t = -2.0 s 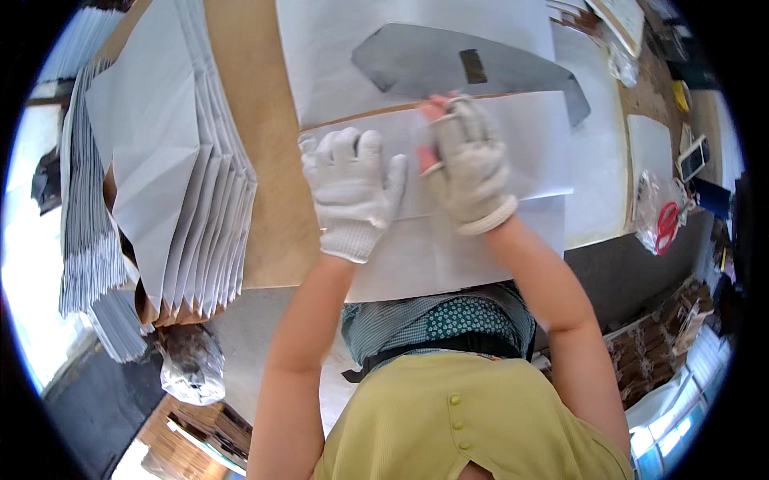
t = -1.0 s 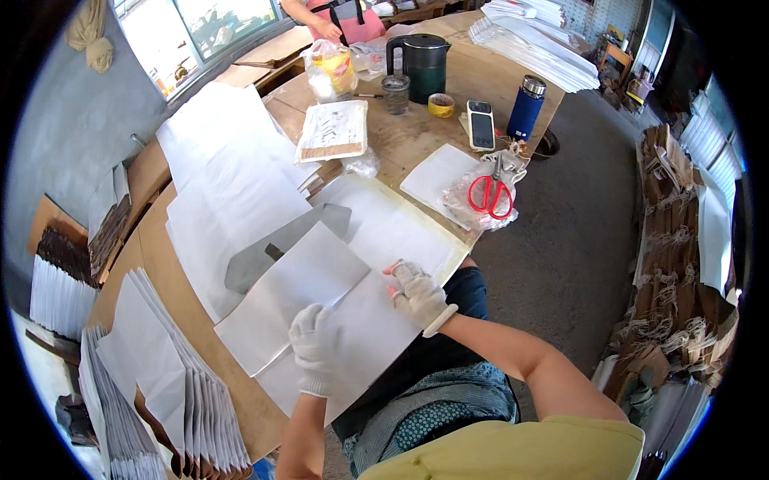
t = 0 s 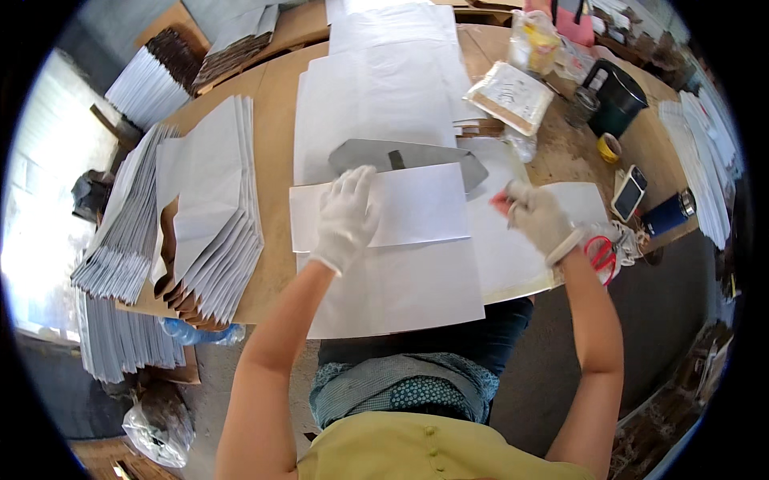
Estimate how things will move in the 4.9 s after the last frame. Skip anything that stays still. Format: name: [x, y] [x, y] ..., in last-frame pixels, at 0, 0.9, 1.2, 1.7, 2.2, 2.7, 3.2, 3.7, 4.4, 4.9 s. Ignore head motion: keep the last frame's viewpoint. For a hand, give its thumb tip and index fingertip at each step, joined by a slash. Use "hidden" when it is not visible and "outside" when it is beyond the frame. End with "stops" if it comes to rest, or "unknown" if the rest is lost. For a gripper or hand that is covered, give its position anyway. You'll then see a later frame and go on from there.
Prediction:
white paper bag with brown lining: [380, 168] [386, 196] [397, 198] [384, 205] [386, 226] [388, 205] [376, 198] [370, 203] [375, 214] [371, 213]
left hand: [374, 202]/[372, 170] [388, 287]/[380, 283] [421, 254]/[419, 248] [406, 206]/[409, 214] [407, 205]/[393, 206] [341, 171]/[349, 175] [299, 233]/[317, 234] [285, 223]/[312, 224] [344, 244]/[331, 217] [370, 242]/[347, 210]
right hand: [505, 202]/[497, 202] [463, 209]/[454, 198] [484, 244]/[479, 234] [438, 265]/[442, 236] [425, 289]/[417, 262] [413, 256]/[423, 216] [411, 237]/[407, 202] [368, 251]/[367, 228] [417, 247]/[401, 225] [399, 338]/[385, 323]

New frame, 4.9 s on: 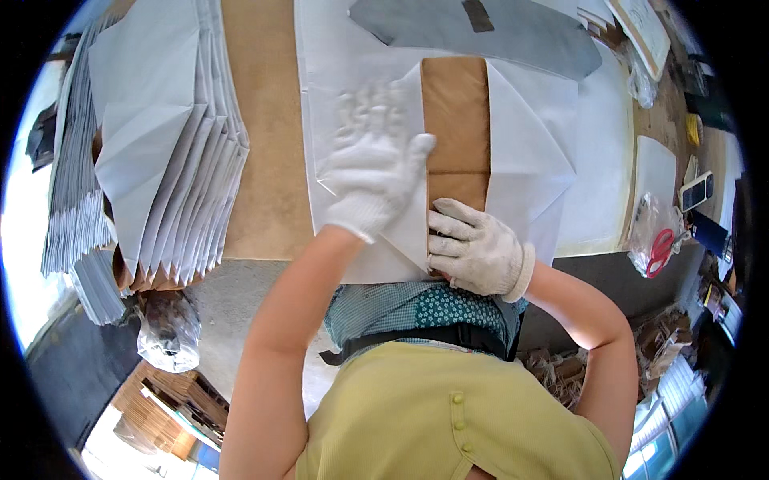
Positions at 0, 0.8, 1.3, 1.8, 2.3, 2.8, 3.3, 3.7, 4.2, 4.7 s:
white paper bag with brown lining: [445, 96] [470, 66] [458, 65] [448, 59] [448, 59] [446, 99] [448, 109] [450, 104] [437, 108] [444, 96]
gray metal folding template: [478, 22] [477, 22] [523, 49] [460, 168] [447, 168] [441, 165] [442, 163] [458, 133] [421, 165] [456, 171]
left hand: [428, 134]/[396, 78] [420, 165]/[394, 107] [388, 191]/[365, 141] [360, 203]/[354, 169] [348, 204]/[341, 185] [392, 212]/[393, 205] [405, 209]/[402, 189] [408, 141]/[396, 96] [428, 182]/[442, 175] [435, 160]/[436, 126]
right hand: [451, 275]/[438, 258] [538, 54]/[572, 31] [626, 130]/[625, 118] [578, 173]/[579, 159] [554, 164]/[564, 154] [543, 148]/[539, 130] [528, 204]/[533, 171] [524, 175]/[531, 99] [527, 183]/[524, 146] [464, 143]/[459, 110]

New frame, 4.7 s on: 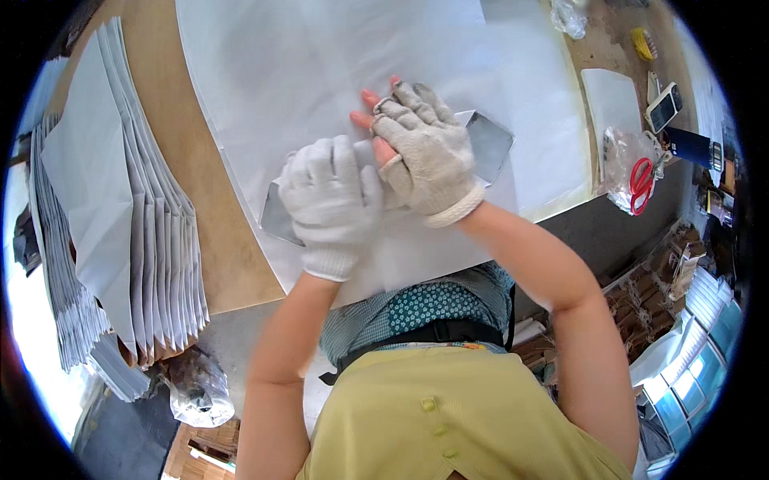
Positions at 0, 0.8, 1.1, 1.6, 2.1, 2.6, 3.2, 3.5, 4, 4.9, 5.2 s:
white paper bag with brown lining: [354, 102] [348, 44] [205, 159] [126, 170] [83, 173] stops
gray metal folding template: [384, 174] [373, 159] [415, 56] [382, 21] [382, 21] outside hidden outside outside [389, 114] [361, 6]
white paper bag with brown lining: [402, 252] [402, 252] [402, 252] [402, 252] [343, 78] outside outside outside [349, 37] [329, 59] [327, 49]
left hand: [362, 169]/[348, 138] [251, 207]/[276, 196] [112, 248]/[114, 236] [96, 292]/[101, 291] [242, 272]/[242, 254] [248, 168]/[251, 174] outside outside [252, 207]/[245, 191] [249, 180]/[243, 163] [245, 187]/[238, 170]
right hand: [383, 144]/[367, 113] [475, 153]/[479, 105] [536, 55]/[529, 49] [521, 128]/[522, 87] [514, 202]/[522, 181] [500, 110]/[495, 108] outside outside [488, 170]/[493, 169] [471, 184]/[475, 163] [384, 80]/[381, 54]

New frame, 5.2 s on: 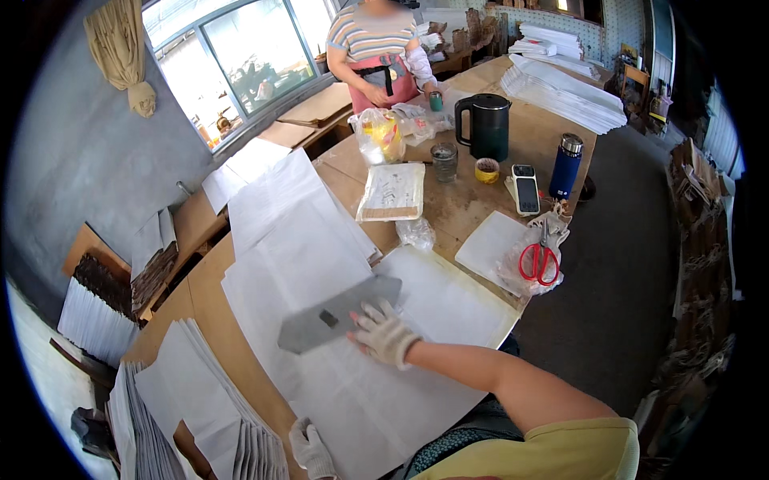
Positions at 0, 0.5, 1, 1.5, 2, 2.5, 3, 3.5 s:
white paper bag with brown lining: [336, 342] [340, 344] [340, 340] [355, 350] [348, 344] [354, 351] [362, 347] [345, 331]
left hand: [313, 429]/[307, 421] [317, 427]/[310, 419] [325, 431]/[320, 424] [332, 461]/[338, 447] [324, 424]/[328, 431] [337, 403]/[323, 398] [348, 396]/[336, 394] [334, 385]/[326, 372]
right hand: [365, 348]/[358, 336] [440, 359]/[434, 340] [464, 374]/[457, 362] [500, 381]/[485, 377] [440, 299]/[444, 303] [424, 311]/[430, 311] [350, 393]/[334, 376] [417, 325]/[405, 306]

